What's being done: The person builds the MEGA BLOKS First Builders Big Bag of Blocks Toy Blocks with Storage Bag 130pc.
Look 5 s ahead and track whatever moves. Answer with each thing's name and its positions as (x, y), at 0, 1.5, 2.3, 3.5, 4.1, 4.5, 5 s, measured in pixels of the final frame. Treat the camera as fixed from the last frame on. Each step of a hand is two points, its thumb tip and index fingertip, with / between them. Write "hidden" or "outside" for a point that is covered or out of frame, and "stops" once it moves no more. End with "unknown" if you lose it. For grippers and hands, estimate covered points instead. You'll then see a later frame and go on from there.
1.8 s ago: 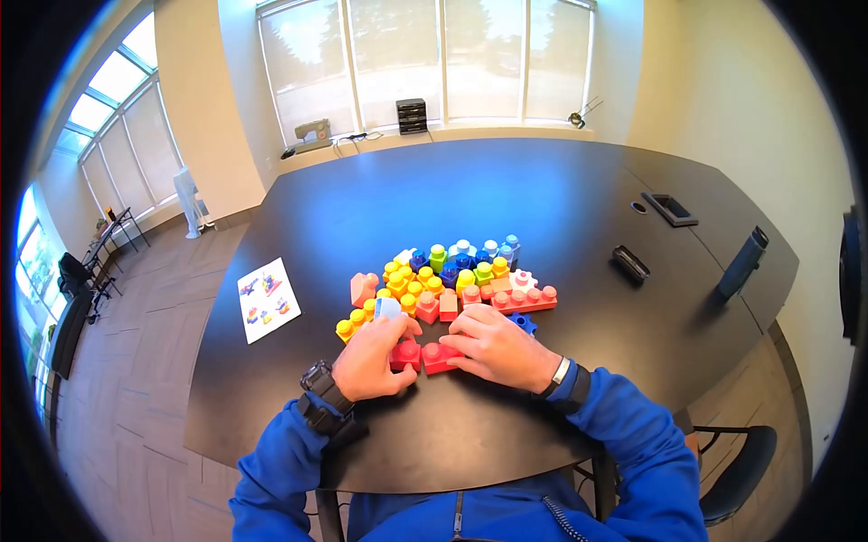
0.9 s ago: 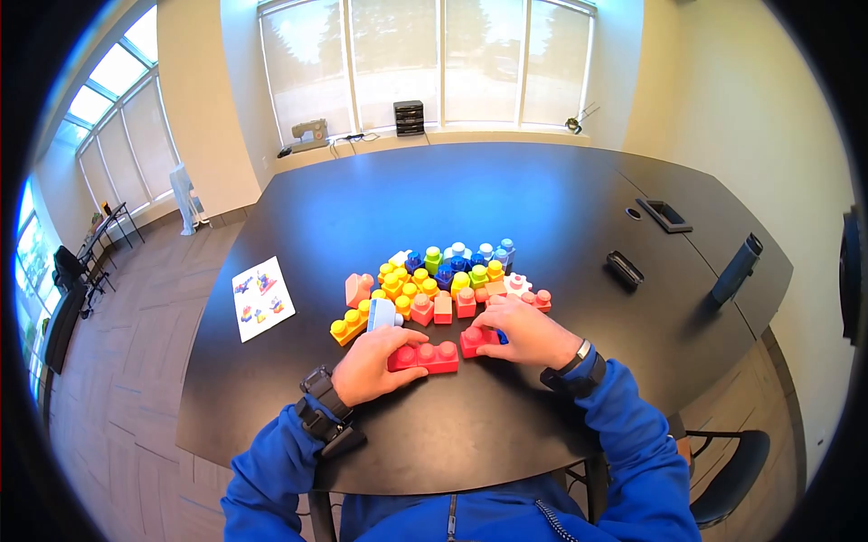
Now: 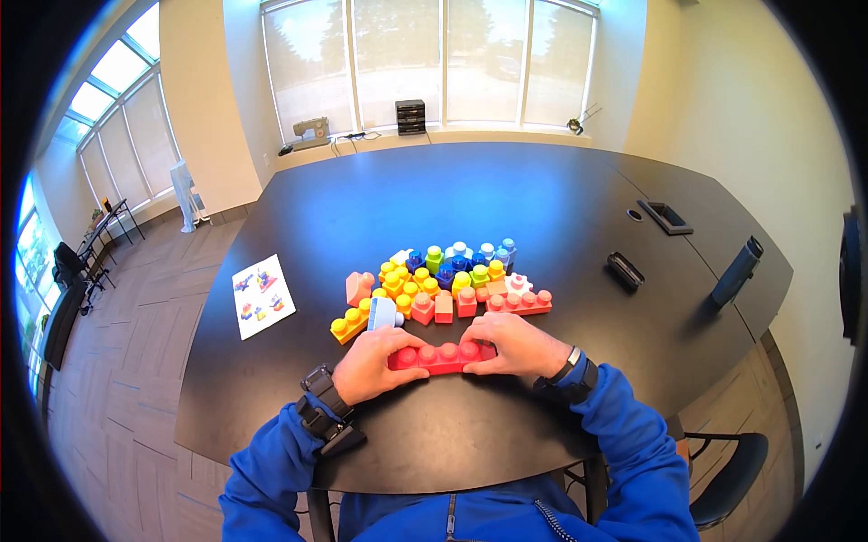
red sloped block: (403, 359) (399, 370) (399, 370) (399, 387) stops
red two-stud block: (438, 359) (438, 367) (438, 367) (442, 384) stops
red sloped block: (476, 355) (477, 362) (477, 362) (477, 375) (484, 374) stops
long pink four-stud block: (519, 304) (519, 304) (437, 353) (441, 367) stops
long yellow four-stud block: (353, 320) (353, 320) (353, 320) (353, 320) (353, 320) (353, 319) (332, 279)
left hand: (426, 373)/(422, 346) (415, 384)/(411, 334) (408, 356)/(407, 339) (410, 372)/(411, 358) (347, 295)/(348, 288) (348, 322)/(335, 307) (320, 303)/(310, 288)
right hand: (470, 368)/(469, 343) (541, 300)/(537, 287) (470, 352)/(461, 336) (470, 371)/(468, 352) stops

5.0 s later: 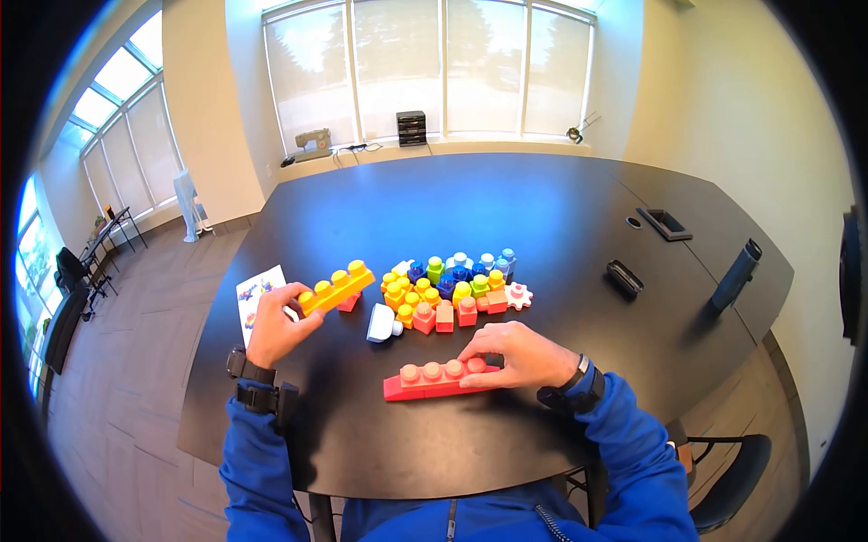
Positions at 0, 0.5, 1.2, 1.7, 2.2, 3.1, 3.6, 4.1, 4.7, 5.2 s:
long yellow four-stud block: (335, 289) (427, 352) (428, 346) (428, 346) (438, 341) (448, 350) stops
small pink block: (423, 318) (423, 318) (423, 315) (391, 336) (408, 332) (417, 335) stops
small pink block: (467, 313) (467, 313) (468, 312) (465, 305) (446, 320) (437, 335) stops
small pink block: (443, 317) (443, 317) (443, 317) (443, 317) (443, 317) (443, 317) (443, 317) (443, 317) (460, 317) (464, 311)
left hand: (323, 312)/(314, 298) (400, 366)/(398, 345) (428, 309)/(418, 301) (389, 327)/(386, 321) (405, 328)/(411, 314) (423, 355)/(418, 325) (425, 347)/(416, 327) (428, 348)/(418, 328) stops
right hand: (465, 380)/(467, 358) (467, 372)/(470, 354) (469, 305)/(466, 295) (469, 299)/(465, 286) (452, 316)/(445, 302) (455, 350)/(455, 335) (452, 346)/(451, 332) (453, 345)/(452, 333) (457, 314)/(456, 305) (466, 317)/(462, 297)

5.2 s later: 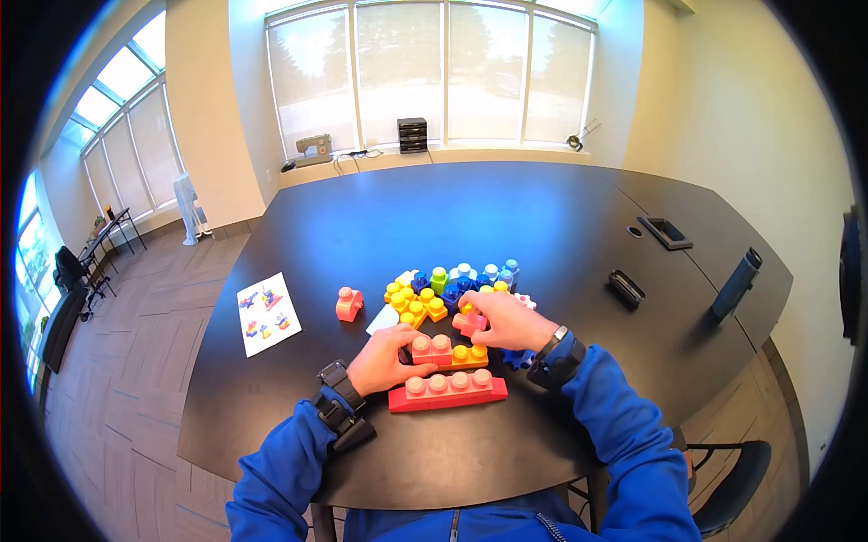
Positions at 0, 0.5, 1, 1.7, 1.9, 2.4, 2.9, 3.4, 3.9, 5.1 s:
red sloped block: (403, 404) (403, 404) (403, 404) (403, 404) (403, 404) (403, 404) (403, 404) (409, 386) stops
small pink block: (469, 322) (459, 345) stops
small pink block: hidden hidden (500, 313) (477, 342) (477, 341) (477, 350) (479, 346) hidden hidden (478, 345)
yellow two-stud block: (411, 314) (411, 314) (411, 314) (411, 314) (411, 314) (411, 314) (411, 314) (411, 314) (411, 314) (437, 350)
left hand: (433, 365)/(424, 340) (431, 365)/(424, 342) (431, 364)/(422, 343) (431, 363)/(420, 342) (431, 362)/(420, 343) (431, 366)/(423, 344) (430, 369)/(426, 336) (427, 392)/(425, 345) (428, 385)/(428, 336) (432, 356)/(429, 336)
right hand: (470, 327)/(467, 308) (466, 355)/(456, 332) (506, 304)/(500, 288) (480, 345)/(479, 331) (482, 346)/(481, 333) (464, 333)/(443, 335) (469, 325)/(452, 316) (480, 385)/(465, 347) (477, 386)/(461, 342) (477, 332)/(475, 301)

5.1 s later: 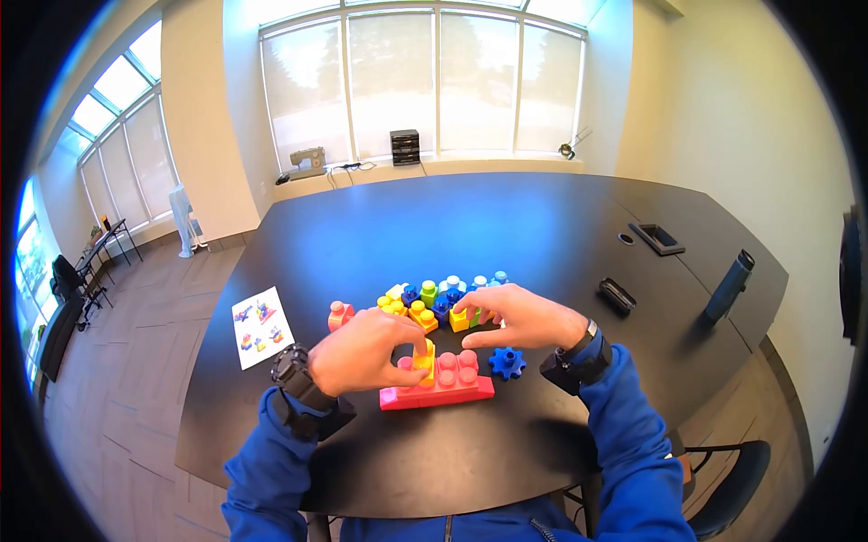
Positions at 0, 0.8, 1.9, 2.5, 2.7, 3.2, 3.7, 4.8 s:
yellow two-stud block: (423, 316) (423, 316) (424, 324) (448, 367) stops
left hand: (420, 368)/(417, 348) (434, 380)/(427, 349) (427, 399)/(416, 349) (427, 398)/(416, 351) unknown
right hand: (464, 344)/(463, 314) (474, 396)/(455, 351) (428, 327)/(420, 317) (453, 377)/(442, 356) (447, 372)/(438, 330) (454, 390)/(447, 355) (453, 388)/(446, 355) (500, 292)/(484, 287)

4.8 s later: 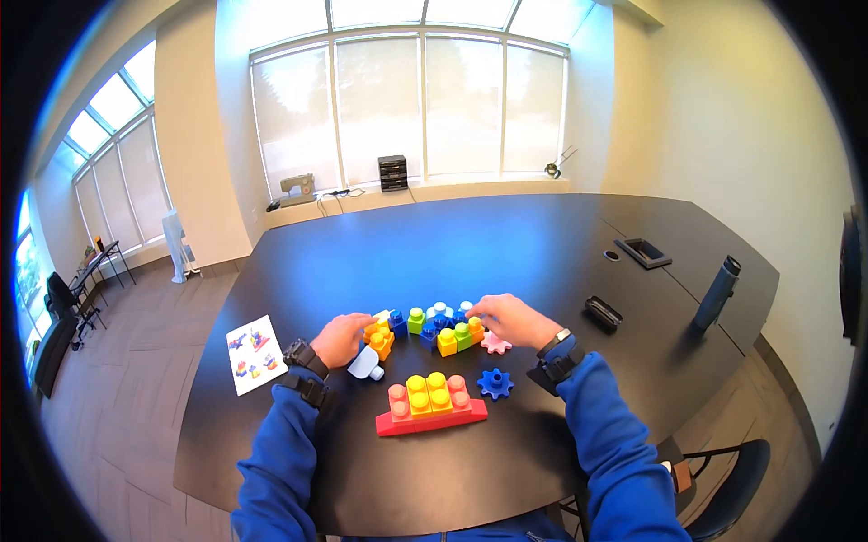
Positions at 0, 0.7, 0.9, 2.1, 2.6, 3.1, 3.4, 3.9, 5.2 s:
small orange-yellow block: (378, 344) (372, 345) (385, 331) (397, 387) stops
small orange-yellow block: (476, 329) (483, 337) (483, 335) (460, 363) (457, 378) stops
orange-yellow two-stud block: (380, 332) (380, 332) (380, 332) (380, 332) (380, 332) (380, 332) (377, 338) (415, 361) (427, 379)
left hand: (360, 332)/(376, 317) (383, 338)/(378, 328) (378, 324)/(378, 314) (389, 382)/(391, 371) (388, 382)/(391, 370) (368, 325)/(361, 317) (365, 337)/(362, 330) (400, 361)/(404, 347) (405, 429)/(400, 344)
right hand: (485, 316)/(469, 312) (491, 328)/(478, 325) (491, 324)/(481, 319) (463, 358)/(458, 344) (460, 375)/(456, 363) (461, 349)/(460, 329) (459, 350)/(456, 331) (442, 354)/(431, 339) (470, 337)/(461, 326)

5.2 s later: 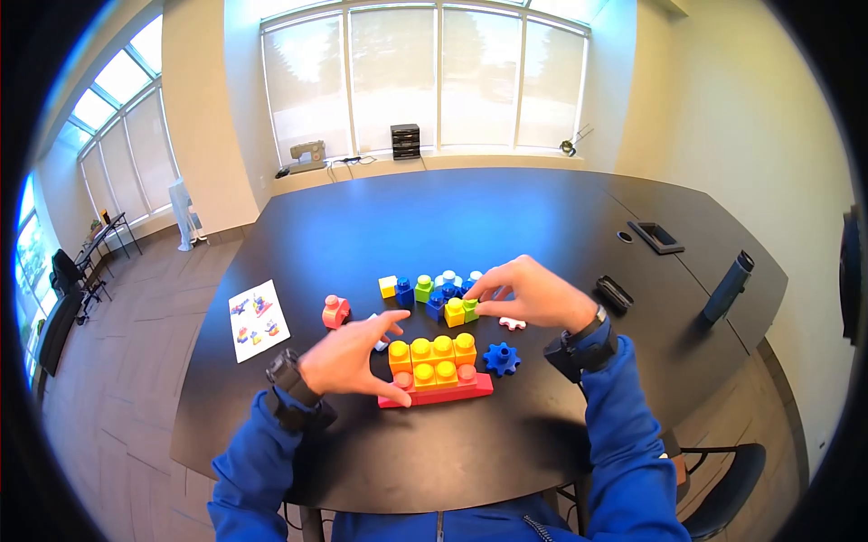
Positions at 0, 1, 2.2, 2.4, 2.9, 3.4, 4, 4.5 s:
small green block: (469, 309) (476, 313) (467, 320) (469, 327) stops
small bright yellow block: (388, 286) (388, 286) (388, 286) (388, 286) (388, 286) (388, 285) (366, 276) (393, 303)
left hand: (407, 402)/(406, 312) (410, 398)/(408, 341) (410, 398)/(402, 349) (411, 399)/(403, 348) (384, 343)/(376, 294) (388, 285)/(395, 262) (365, 283)/(365, 263) (385, 317)/(389, 286)
right hand: (479, 308)/(471, 296) (488, 308)/(480, 303) (472, 314)/(453, 297) (466, 317)/(446, 302) (479, 316)/(457, 298) (516, 274)/(503, 260) (463, 314)/(456, 301) (465, 304)/(457, 283)

